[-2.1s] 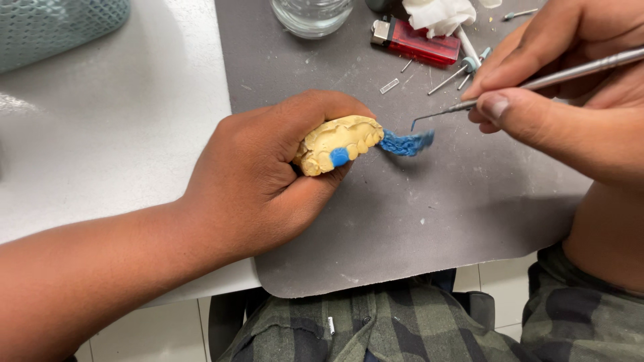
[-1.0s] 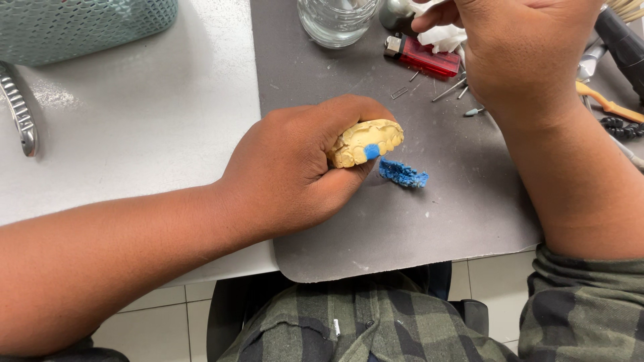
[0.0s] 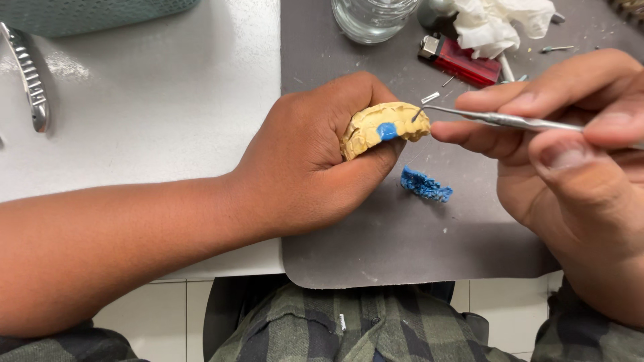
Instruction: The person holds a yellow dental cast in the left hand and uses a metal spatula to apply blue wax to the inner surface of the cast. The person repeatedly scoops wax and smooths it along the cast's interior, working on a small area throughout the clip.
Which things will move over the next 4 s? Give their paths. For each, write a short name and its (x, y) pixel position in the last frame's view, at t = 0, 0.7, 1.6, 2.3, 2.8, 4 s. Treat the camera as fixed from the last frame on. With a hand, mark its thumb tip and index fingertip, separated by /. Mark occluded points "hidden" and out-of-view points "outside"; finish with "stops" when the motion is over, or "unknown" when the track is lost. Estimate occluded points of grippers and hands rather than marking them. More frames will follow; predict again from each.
yellow dental cast: (385, 126) (393, 131) (393, 133) (393, 135) (394, 149) (397, 170)
metal wax spatula: (574, 129) (551, 156) (559, 157) (561, 155) (606, 125) (579, 73)
left hand: (391, 150)/(394, 127) (399, 151)/(404, 129) (399, 152)/(406, 131) (398, 155)/(405, 131) (397, 170)/(408, 139) (399, 187)/(422, 142)
right hand: (554, 137)/(588, 125) (529, 173)/(550, 179) (531, 169)/(557, 175) (540, 171)/(564, 181) (582, 135)/(595, 132) (576, 72)/(551, 76)

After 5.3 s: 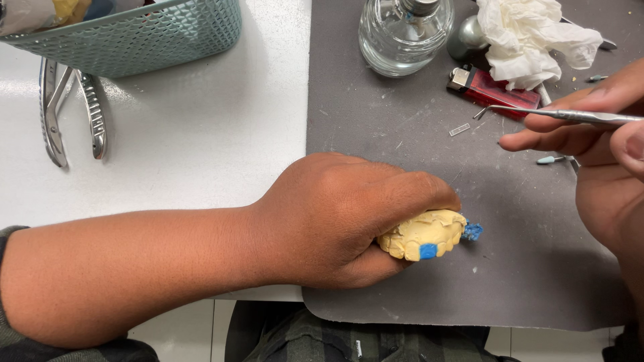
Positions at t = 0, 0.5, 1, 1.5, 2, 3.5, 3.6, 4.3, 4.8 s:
yellow dental cast: (423, 234) (422, 235) (423, 238) (412, 177) (408, 154) (428, 266) (431, 266) (430, 276) (427, 286)
metal wax spatula: (630, 120) (631, 123) (631, 123) (633, 102) (643, 250) outside outside outside outside
blue wax strip: (470, 230) (470, 230) (470, 230) (470, 230) (470, 230) (470, 201) (474, 200) (485, 210) (473, 212)
left hand: (423, 253)/(456, 207) (427, 256)/(454, 209) (429, 257)/(459, 209) (416, 205)/(444, 177) (413, 180)/(441, 156) (420, 264)/(467, 239) (422, 262)/(470, 239) (404, 275)/(464, 244) (420, 275)/(456, 249)
right hand: (617, 121)/(589, 121) (614, 123)/(587, 121) (607, 124)/(582, 122) (613, 135)/(611, 104) (543, 251)/(575, 240) (563, 217)/(594, 207) (555, 202)/(600, 188) (535, 226)/(574, 227) (537, 229)/(583, 223)

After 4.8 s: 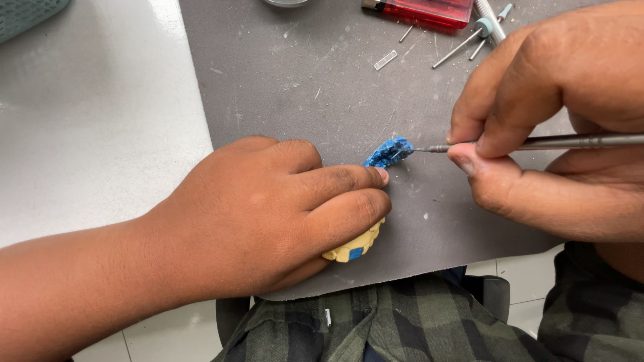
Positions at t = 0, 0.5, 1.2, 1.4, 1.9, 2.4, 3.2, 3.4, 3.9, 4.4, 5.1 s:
yellow dental cast: (353, 244) (351, 220) (352, 206) (352, 202) (350, 206) (345, 208) (342, 214) (345, 233) (338, 199) (336, 190) (328, 169)
metal wax spatula: (574, 142) (569, 94) (522, 43) (523, 38) (530, 34) (558, 68) outside hidden hidden hidden hidden
left hand: (348, 233)/(377, 198) (331, 225)/(375, 188) (345, 218)/(371, 178) (346, 214)/(372, 172) (332, 217)/(369, 177) (330, 218)/(379, 181) (320, 225)/(374, 189) (326, 243)/(385, 210) (338, 223)/(377, 184) (337, 215)/(374, 178) (329, 207)/(366, 157)
right hand: (461, 158)/(502, 142) (462, 133)/(501, 117) (447, 90)/(478, 95) (451, 81)/(474, 91) (456, 86)/(481, 87) (454, 118)/(493, 110) (523, 39)/(531, 38) outside outside outside outside

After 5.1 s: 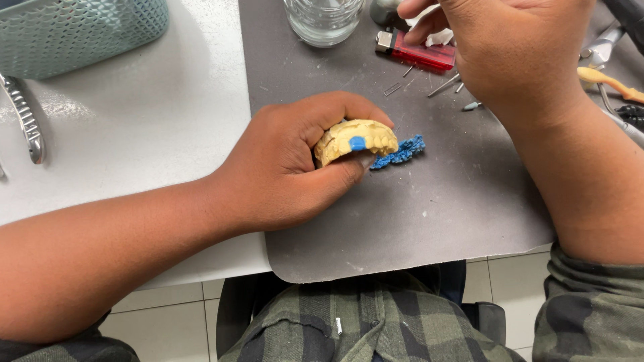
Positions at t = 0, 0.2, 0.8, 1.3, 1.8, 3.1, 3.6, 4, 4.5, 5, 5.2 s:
yellow dental cast: (355, 140) (340, 114) (343, 107) (344, 108) (344, 108) (329, 118) (331, 121) (331, 121) (337, 109) stops
metal wax spatula: hidden hidden (526, 101) (495, 78) (502, 80) hidden hidden hidden (503, 63) (481, 85) (481, 89)
left hand: (354, 169)/(383, 131) (349, 137)/(367, 108) (351, 129)/(371, 101) (350, 131)/(373, 99) (349, 134)/(371, 99) (335, 145)/(357, 114) (333, 151)/(356, 113) (336, 149)/(358, 112) (345, 134)/(361, 91) stops
right hand: (462, 2)/(438, 8) (512, 22)/(492, 26) (464, 127)/(469, 114) (436, 122)/(437, 104) (441, 113)/(438, 111) outside outside outside (473, 81)/(488, 43) (454, 102)/(464, 86) (455, 98)/(458, 83)

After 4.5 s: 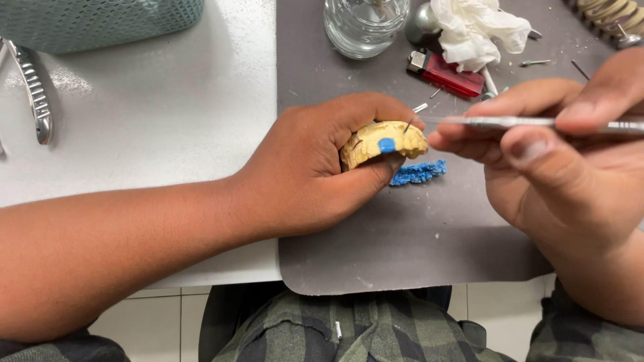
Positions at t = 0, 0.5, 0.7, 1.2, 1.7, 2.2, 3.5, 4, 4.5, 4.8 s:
yellow dental cast: (383, 142) (384, 143) (384, 143) (383, 144) (384, 144) (386, 142) (385, 168) (384, 174) (385, 167) (375, 144)
metal wax spatula: (569, 124) (539, 141) (536, 143) (531, 146) (536, 136) (553, 133) (585, 68) (600, 52) (616, 33) outside
left hand: (389, 169)/(412, 128) (392, 167)/(414, 128) (391, 166)/(413, 130) (389, 168)/(412, 132) (392, 167)/(415, 131) (394, 165)/(417, 128) (381, 191)/(410, 155) (376, 199)/(411, 164) (382, 193)/(413, 158) (375, 171)/(397, 132)
right hand: (531, 135)/(555, 101) (507, 152)/(520, 138) (507, 147)/(511, 133) (504, 153)/(497, 136) (509, 143)/(536, 129) (535, 153)/(563, 135) (533, 79)/(530, 73) (505, 16)/(476, 33) (484, 17)/(452, 31) (526, 21)/(491, 33)

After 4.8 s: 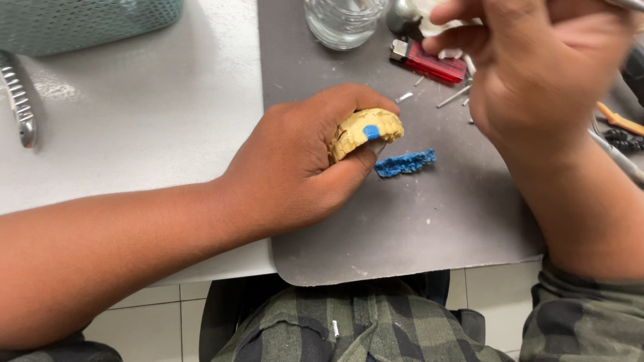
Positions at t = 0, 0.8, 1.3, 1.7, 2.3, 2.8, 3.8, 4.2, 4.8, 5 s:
yellow dental cast: (365, 130) (355, 110) (355, 107) (355, 109) (355, 109) (358, 113) (380, 143) (379, 152) (371, 153) (364, 150)
metal wax spatula: (619, 3) (497, 100) (486, 107) (479, 133) (481, 151) (485, 148) (523, 116) (506, 109) (570, 26) outside
left hand: (367, 157)/(387, 117) (365, 131)/(360, 92) (366, 129)/(357, 89) (366, 129)/(358, 90) (367, 130)/(358, 91) (368, 133)/(361, 94) (383, 160)/(381, 119) (385, 169)/(384, 127) (367, 174)/(379, 129) (367, 174)/(378, 128)
right hand: (505, 1)/(472, 14) (501, 105)/(493, 83) (503, 125)/(492, 100) (463, 152)/(473, 122) (472, 174)/(445, 130) (470, 177)/(460, 131) (469, 141)/(447, 136) (449, 136)/(431, 132) outside/(496, 5) outside/(459, 1)

